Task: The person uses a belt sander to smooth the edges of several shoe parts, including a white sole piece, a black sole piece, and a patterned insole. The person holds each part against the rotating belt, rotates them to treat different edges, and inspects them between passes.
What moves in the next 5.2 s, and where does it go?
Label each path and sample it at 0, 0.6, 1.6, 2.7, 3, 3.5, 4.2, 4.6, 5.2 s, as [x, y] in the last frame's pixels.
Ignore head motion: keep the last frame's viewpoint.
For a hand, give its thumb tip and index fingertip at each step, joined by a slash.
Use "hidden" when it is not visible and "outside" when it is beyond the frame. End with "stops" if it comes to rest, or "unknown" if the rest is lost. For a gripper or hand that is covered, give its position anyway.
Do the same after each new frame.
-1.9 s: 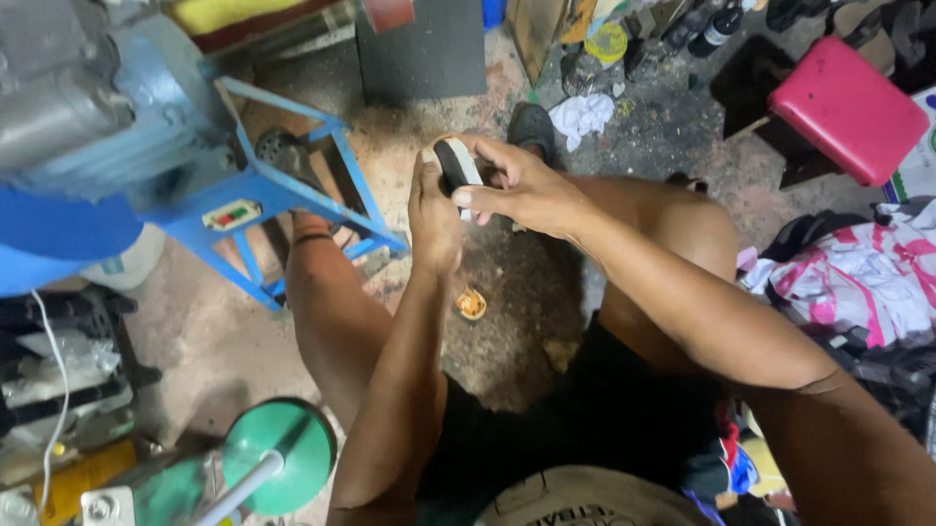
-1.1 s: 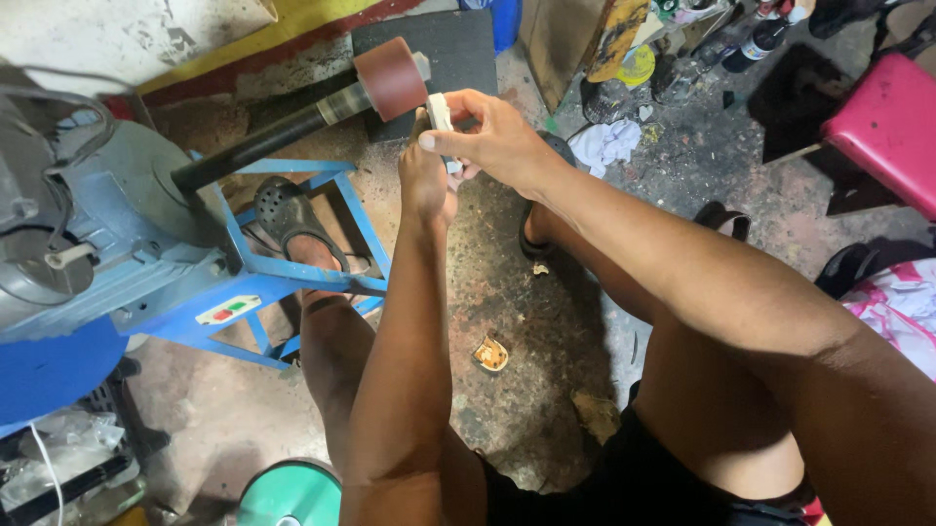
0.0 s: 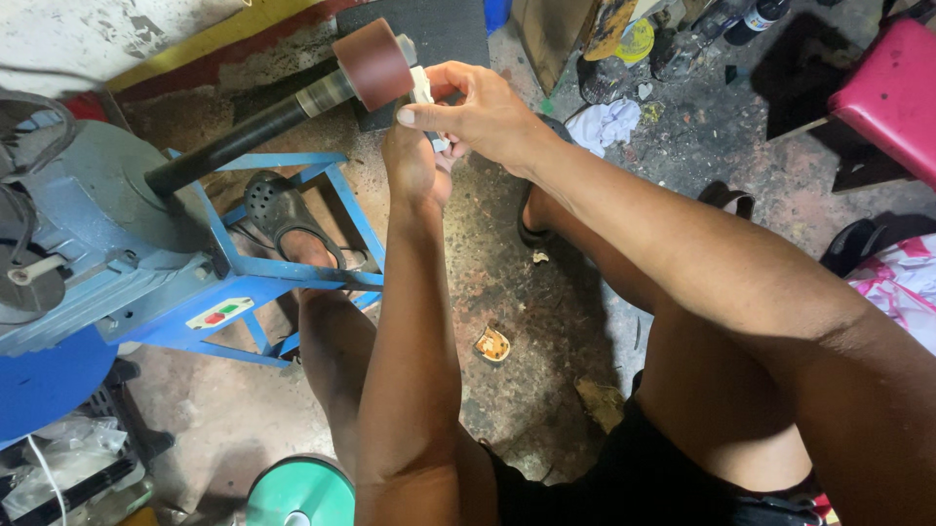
black shoe heel piece: [423, 101] [425, 102] [425, 105] [429, 109] [429, 112] [433, 134] [512, 317] [517, 313] [480, 327]
strip of white masking tape: [423, 91] [424, 92] [425, 95] [429, 101] [430, 102] [443, 126] [492, 329] [492, 327] [506, 345]
left hand: [408, 95]/[437, 92] [412, 96]/[435, 100] [408, 96]/[433, 95] [400, 95]/[439, 88] [398, 101]/[440, 97] [400, 129]/[421, 114] [248, 291]/[268, 278] [279, 294]/[311, 281] [456, 335]/[457, 305]
right hand: [405, 116]/[410, 91] [407, 117]/[407, 91] [409, 123]/[409, 88] [415, 131]/[408, 83] [416, 135]/[412, 89] [432, 165]/[406, 113] [549, 327]/[506, 285] [556, 323]/[522, 289] [529, 321]/[494, 281]

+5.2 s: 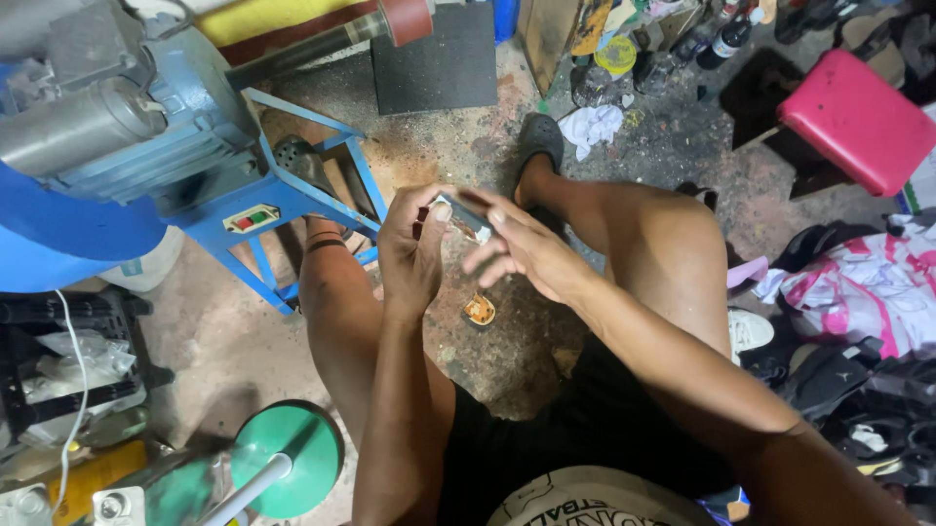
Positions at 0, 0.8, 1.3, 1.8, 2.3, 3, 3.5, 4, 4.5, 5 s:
black shoe heel piece: [462, 218] [444, 199] [447, 163] [406, 178] [417, 133] [398, 78] [395, 67] stops
strip of white masking tape: [481, 235] [457, 213] [453, 171] [417, 193] [423, 135] [406, 85] [400, 66] [403, 61] [409, 91] [403, 70]
left hand: [443, 208]/[447, 187] [423, 186]/[426, 177] [225, 246]/[237, 236] [262, 228]/[262, 226] [357, 183]/[353, 167] [422, 94]/[409, 51] [428, 89]/[412, 54] [429, 82]/[412, 52] [397, 70]/[405, 56] [387, 70]/[394, 44]
right hand: [502, 216]/[476, 198] [457, 230]/[440, 185] [454, 183]/[445, 156] [415, 206]/[400, 172] [425, 142]/[419, 124] [403, 86]/[394, 79] [399, 74]/[395, 76] [400, 69]/[399, 70] [410, 102]/[396, 64] [400, 77]/[394, 65]

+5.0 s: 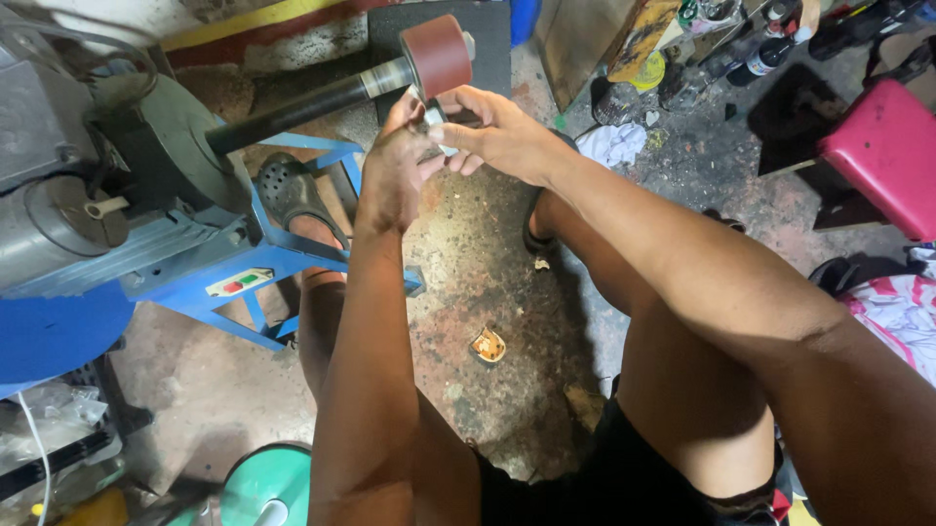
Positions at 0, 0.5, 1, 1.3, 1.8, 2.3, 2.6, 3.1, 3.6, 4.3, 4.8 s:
black shoe heel piece: [433, 117] [436, 118] [434, 116] [435, 119] [436, 118] [441, 119] [443, 133] [429, 114] [436, 113] stops
strip of white masking tape: [434, 118] [436, 110] [436, 108] [438, 113] [437, 111] [448, 135] [451, 156] [436, 123] [437, 106] stops
left hand: [417, 122]/[423, 84] [415, 121]/[431, 80] [417, 110]/[430, 78] [415, 117]/[426, 82] [418, 111]/[427, 83] [410, 111]/[435, 93] [441, 124]/[440, 102] [412, 112]/[426, 92] [416, 101]/[428, 78] [427, 111]/[430, 78] [422, 107]/[425, 76]
right hand: [433, 131]/[424, 110] [434, 120]/[426, 113] [435, 121]/[429, 113] [436, 128]/[427, 114] [437, 126]/[432, 116] [448, 154]/[433, 106] [452, 175]/[434, 111] [436, 136]/[435, 122] [437, 120]/[432, 110] [446, 129]/[436, 113] [443, 121]/[443, 112]

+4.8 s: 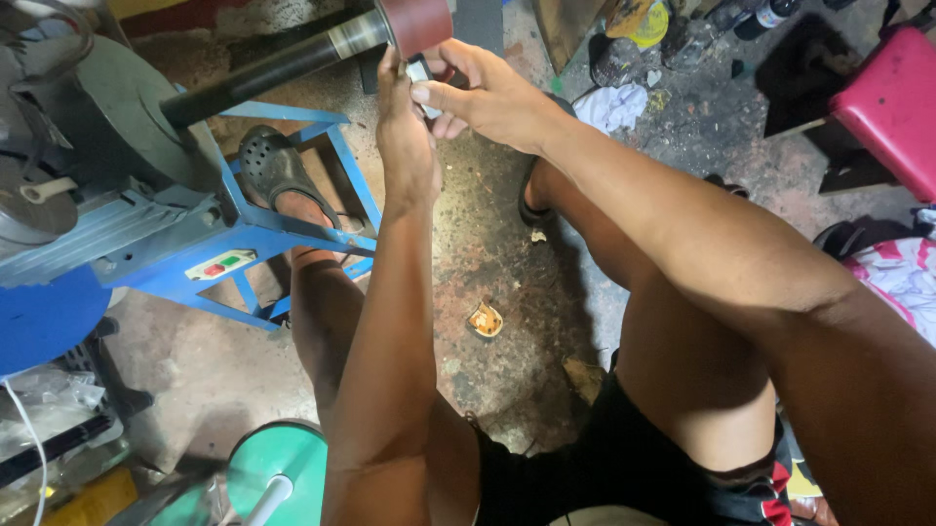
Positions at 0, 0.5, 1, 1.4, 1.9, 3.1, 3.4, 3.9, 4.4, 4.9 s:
black shoe heel piece: [418, 80] [418, 82] [426, 101] [430, 123] [428, 107] [415, 112] [444, 131] [485, 199] [516, 311] [562, 339]
strip of white masking tape: [418, 73] [418, 73] [437, 125] [440, 148] [447, 140] [425, 130] [461, 145] [509, 229] [485, 282] [470, 312]
left hand: [397, 76]/[399, 40] [400, 76]/[403, 37] [415, 94]/[419, 64] [409, 94]/[418, 84] [437, 123]/[420, 65] [393, 95]/[405, 77] [410, 109]/[413, 107] [446, 171]/[443, 169] [472, 274]/[470, 263] [400, 302]/[415, 291]
right hand: [416, 89]/[418, 79] [419, 90]/[432, 84] [440, 148]/[415, 82] [441, 167]/[413, 91] [446, 156]/[418, 91] [429, 146]/[401, 100] [460, 166]/[418, 119] [509, 234]/[458, 158] [591, 339]/[499, 257] [566, 355]/[518, 302]

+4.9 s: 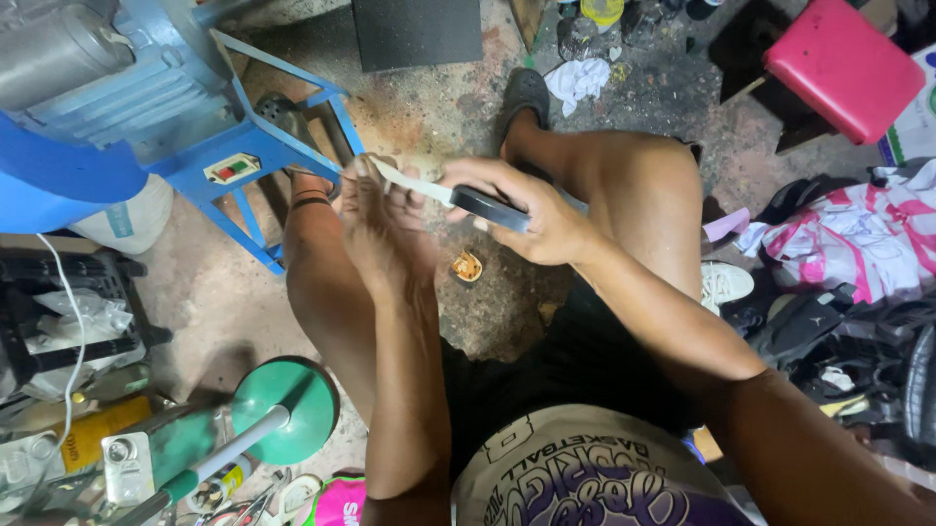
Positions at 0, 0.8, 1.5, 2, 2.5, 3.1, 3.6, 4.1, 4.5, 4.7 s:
black shoe heel piece: [488, 209] [590, 129] [593, 83] [583, 120] [552, 158] [541, 168] [575, 182] [591, 186] [537, 190] [515, 193]
strip of white masking tape: [412, 183] [581, 199] [553, 252] hidden hidden hidden hidden hidden hidden hidden
left hand: [355, 172]/[369, 165] [567, 228]/[560, 201] [537, 272]/[533, 241] [546, 189]/[528, 145] [561, 162]/[532, 111] [572, 203]/[510, 164] [575, 210]/[557, 203] [591, 220]/[576, 189] [558, 222]/[535, 146] [539, 219]/[519, 147]
right hand: [495, 230]/[450, 169] [624, 106]/[565, 94] [617, 85]/[581, 81] [601, 113]/[546, 112] [569, 146]/[522, 133] [589, 184]/[516, 144] [637, 157]/[542, 162] [607, 138]/[545, 192] [550, 135]/[496, 189] [530, 142]/[483, 188]

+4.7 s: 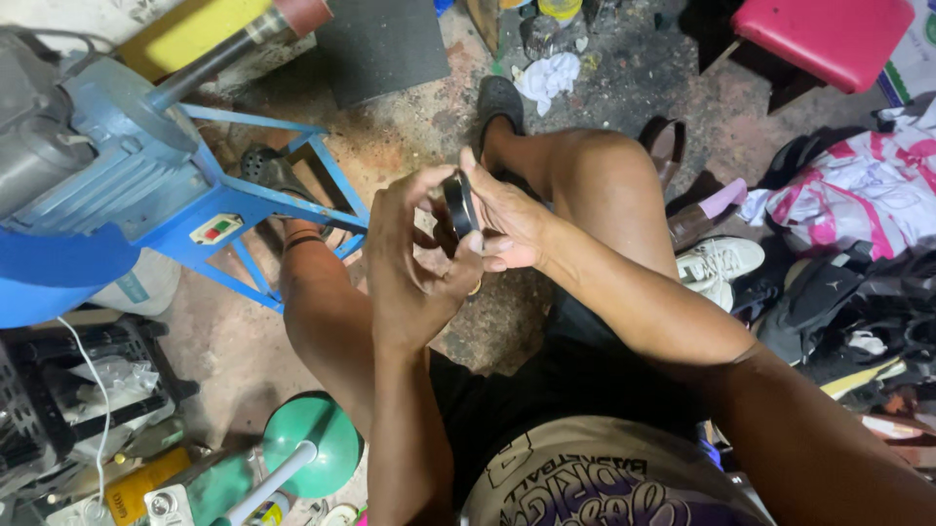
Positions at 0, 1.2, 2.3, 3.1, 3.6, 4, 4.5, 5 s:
black shoe heel piece: [458, 207] [385, 162] [319, 56] [310, 50] stops
left hand: [478, 234]/[442, 167] [402, 185]/[355, 142] [347, 64]/[303, 42] [320, 54]/[288, 30] [318, 49]/[288, 30] [320, 48]/[289, 26] [324, 47]/[290, 23] [337, 62]/[288, 27]
right hand: [474, 151]/[431, 205] [391, 151]/[376, 150] [326, 50]/[317, 63] [310, 37]/[303, 48] [307, 35]/[302, 49] [314, 34]/[302, 39] [322, 41]/[313, 39] [327, 50]/[312, 36]

